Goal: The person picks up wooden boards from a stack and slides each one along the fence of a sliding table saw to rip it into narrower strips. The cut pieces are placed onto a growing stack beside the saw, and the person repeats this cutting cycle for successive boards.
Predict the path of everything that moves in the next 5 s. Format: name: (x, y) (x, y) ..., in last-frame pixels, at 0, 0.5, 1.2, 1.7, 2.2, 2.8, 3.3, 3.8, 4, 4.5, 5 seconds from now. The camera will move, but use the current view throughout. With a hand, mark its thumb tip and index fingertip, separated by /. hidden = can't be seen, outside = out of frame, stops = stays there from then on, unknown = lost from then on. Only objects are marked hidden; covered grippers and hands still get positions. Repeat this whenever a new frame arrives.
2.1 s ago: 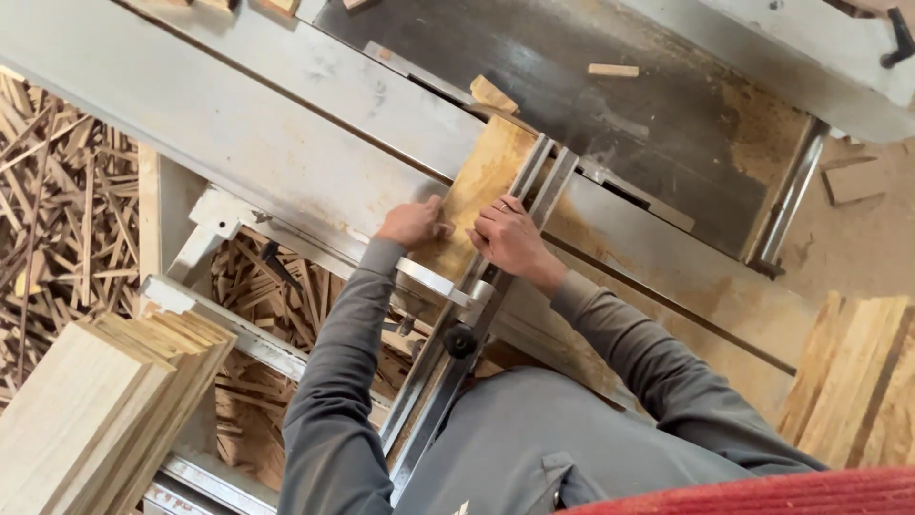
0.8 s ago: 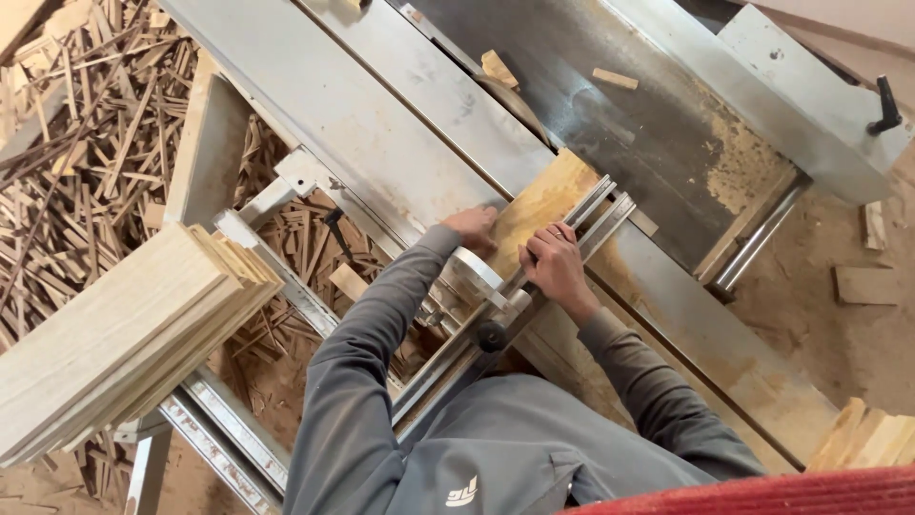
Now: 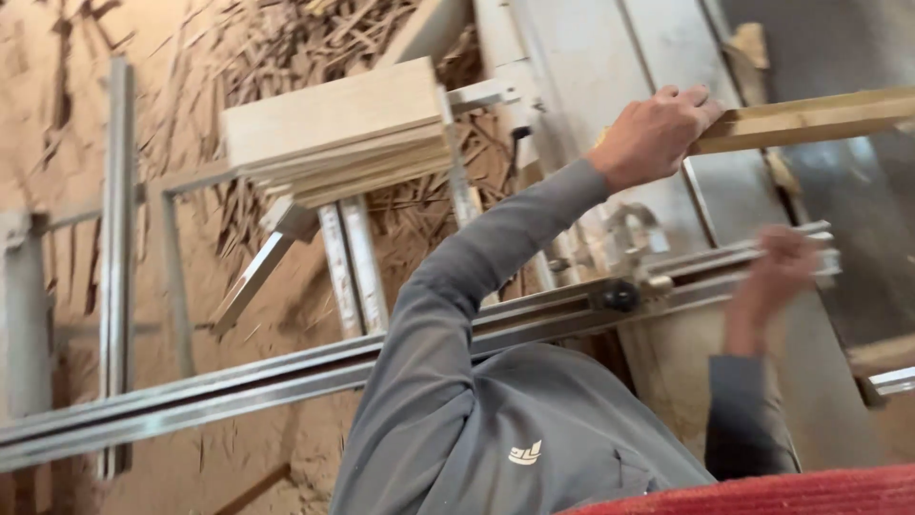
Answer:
yellowish wooden boards: (786, 123) (415, 259) (369, 228) (395, 205) (373, 201) (442, 231) stops
sliding saw table with crosscut fence: (701, 276) (701, 276) (701, 276) (627, 294) (589, 306) (668, 281) (669, 297) (669, 299) (667, 294) (673, 299) (679, 293)
left hand: (684, 147)/(707, 119) (376, 272)/(384, 254) (313, 267)/(307, 240) (321, 355)/(311, 344) (311, 348)/(305, 340) (315, 372)/(311, 353) (418, 365)/(421, 349) (503, 401)/(520, 386) (513, 408)/(530, 393) (521, 409)/(538, 394) (521, 455)/(570, 419)
right hand: (767, 228)/(770, 235) (483, 259)/(477, 257) (398, 219)/(402, 226) (415, 206)/(408, 214) (389, 191)/(393, 188) (446, 334)/(457, 313) outside outside outside outside outside

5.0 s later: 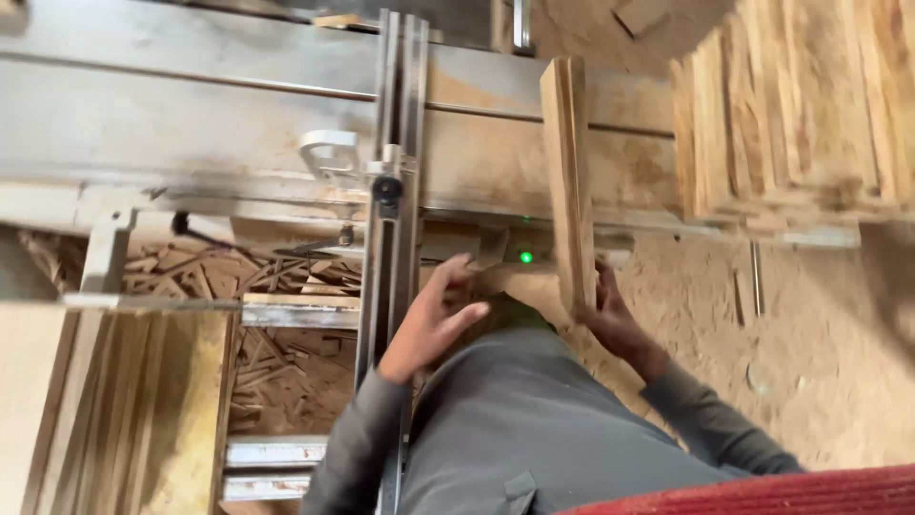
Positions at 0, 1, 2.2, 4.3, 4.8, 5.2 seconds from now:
pale wooden boards: (569, 186) (454, 42) outside (343, 56) (357, 86) (356, 71)
curved metal flip stop: (332, 154) (332, 154) (332, 154) (357, 141) (346, 133) (346, 133)
left hand: (487, 308)/(467, 254) (377, 108)/(333, 81) (258, 58)/(256, 73) (309, 179)/(309, 142) (298, 193)/(293, 152) (342, 115)/(329, 114)
right hand: (577, 306)/(586, 255) outside unknown

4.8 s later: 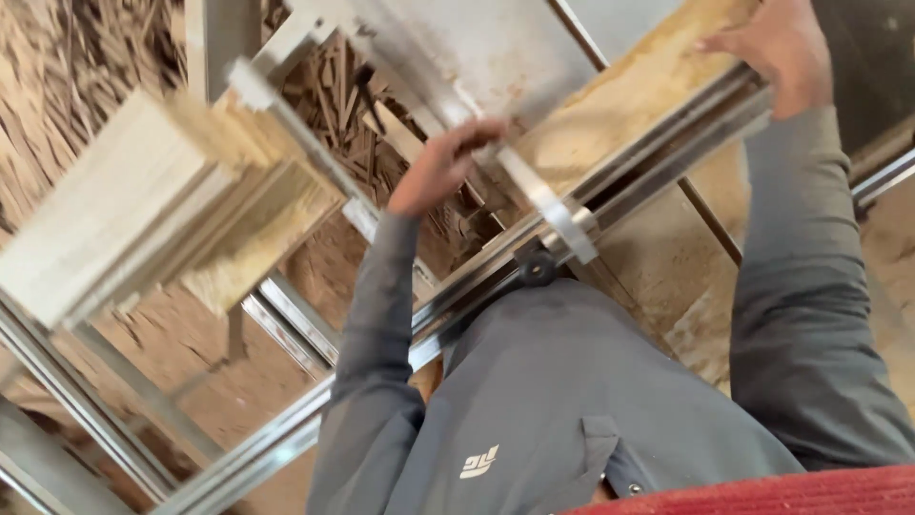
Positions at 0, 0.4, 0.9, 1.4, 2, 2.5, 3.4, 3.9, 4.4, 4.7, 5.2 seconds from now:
pale wooden boards: (629, 103) (650, 81) (636, 90) (634, 97) (635, 94) (632, 89) (629, 63) (620, 71) (615, 85) (620, 89) (629, 93)
sliding saw table with crosscut fence: (636, 179) (636, 179) (618, 194) (624, 196) (621, 197) (616, 192) (608, 197) stops
left hand: (469, 161)/(502, 122) (588, 102)/(579, 84) (576, 114)/(574, 102) (570, 116)/(567, 100) (572, 108)/(568, 91) (575, 108)/(568, 91) (614, 70)/(610, 57) (562, 19)/(616, 44) (566, 89)/(593, 52) (572, 111)/(595, 65) (571, 117)/(588, 73)
right hand: (693, 46)/outside (638, 120)/(658, 86) (587, 166)/(591, 168) (590, 168)/(592, 169) (586, 177)/(593, 178) (586, 182)/(590, 179) (632, 134)/(666, 112) (644, 77)/(667, 44) (661, 74)/(716, 17) (698, 29)/outside (699, 38)/(736, 5)

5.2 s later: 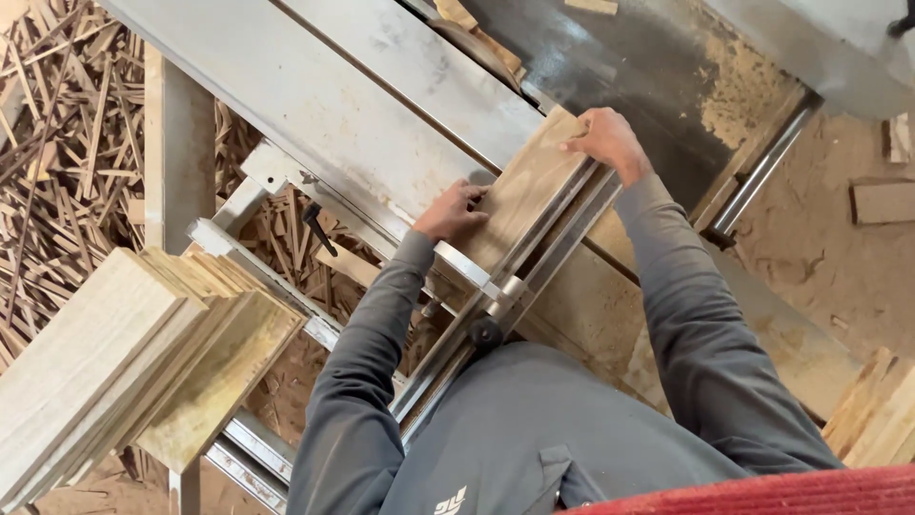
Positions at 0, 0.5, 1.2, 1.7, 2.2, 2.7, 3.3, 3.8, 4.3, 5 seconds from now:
pale wooden boards: (525, 193) (523, 198) (513, 180) (465, 143) (428, 117) (424, 114) (420, 113) (419, 104) (244, 70) (153, 308)
sliding saw table with crosscut fence: (532, 265) (532, 265) (519, 254) (472, 217) (437, 187) (429, 181) (424, 183) (414, 178) (443, 151) (432, 171)
left hand: (486, 218)/(490, 185) (482, 221)/(478, 200) (475, 216)/(469, 199) (438, 187)/(433, 170) (405, 153)/(403, 134) (405, 146)/(401, 126) (402, 155)/(404, 133) (413, 131)/(420, 128) (273, 140)/(258, 122) (200, 329)/(160, 285)
right hand: (560, 148)/(577, 124) (557, 148)/(578, 135) (485, 228)/(494, 212) (440, 184)/(451, 177) (416, 167)/(423, 170) (408, 164)/(418, 165) (404, 164)/(411, 164) (397, 161)/(410, 166) (433, 137)/(444, 143) (454, 321)/(456, 325)

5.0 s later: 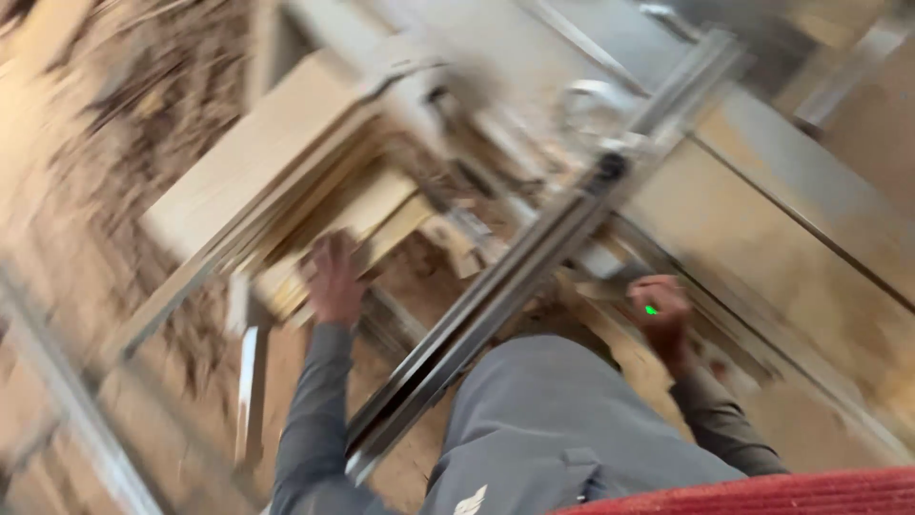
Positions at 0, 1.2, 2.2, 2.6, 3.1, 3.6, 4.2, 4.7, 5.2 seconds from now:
pale wooden boards: (357, 250) (356, 222) stops
mottled yellow wooden boards: hidden outside (896, 121) (703, 27) (633, 68) (632, 85) (630, 99) (631, 86) (633, 86)
curved metal flip stop: (593, 114) (593, 114) (593, 114) (593, 114) (593, 114) (593, 114) (593, 114) (608, 117) (613, 122)
left hand: (364, 285)/(342, 237) (425, 269)/(406, 243) (570, 197)/(571, 160) (716, 67)/(682, 35) (595, 86)/(603, 57) (595, 121)/(600, 81) (580, 120)/(590, 106) (562, 140)/(568, 113) (559, 140)/(570, 112)
right hand: (637, 291)/(638, 297) outside (877, 201)/(888, 177) (673, 77)/(684, 70) (676, 89)/(693, 62) (662, 29)/outside (655, 60)/(682, 18) (657, 65)/(684, 22) (658, 65)/(679, 28)

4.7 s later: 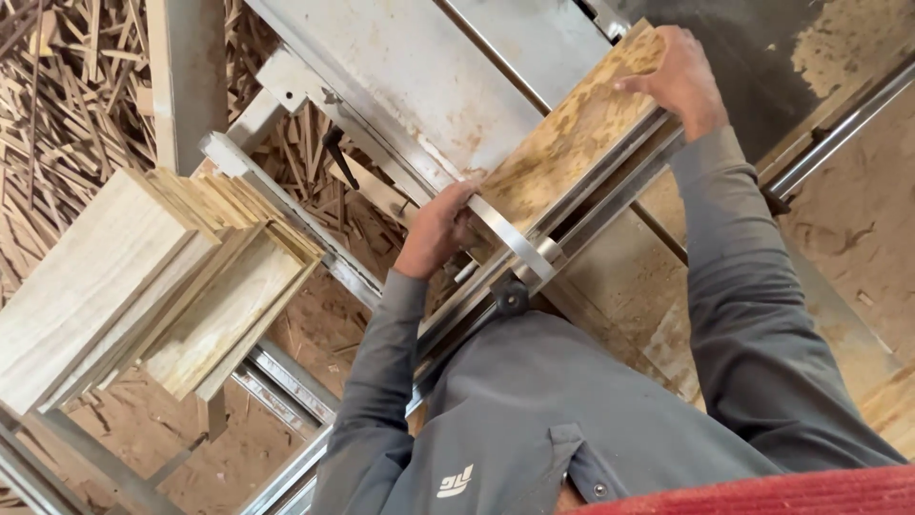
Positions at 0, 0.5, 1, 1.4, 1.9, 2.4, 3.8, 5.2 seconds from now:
mottled yellow wooden boards: (572, 132) (573, 133) (583, 124) (589, 118) (590, 121) (585, 119) (562, 135) (568, 126)
curved metal flip stop: (508, 236) (514, 239) (518, 226) (529, 217) (531, 215) (517, 223) (502, 235) (502, 235)
left hand: (475, 213)/(481, 185) (471, 212)/(484, 182) (506, 173)/(520, 152) (504, 215)/(506, 159) (507, 210)/(512, 165) (496, 217)/(502, 165) (514, 160)/(502, 147) (520, 145)/(507, 129)
right hand: (615, 86)/(657, 27) (615, 90)/(650, 37) (617, 88)/(654, 41) (641, 70)/(671, 34) (645, 71)/(658, 45) (628, 80)/(653, 46) (533, 202)/(545, 203) (540, 205)/(543, 205)

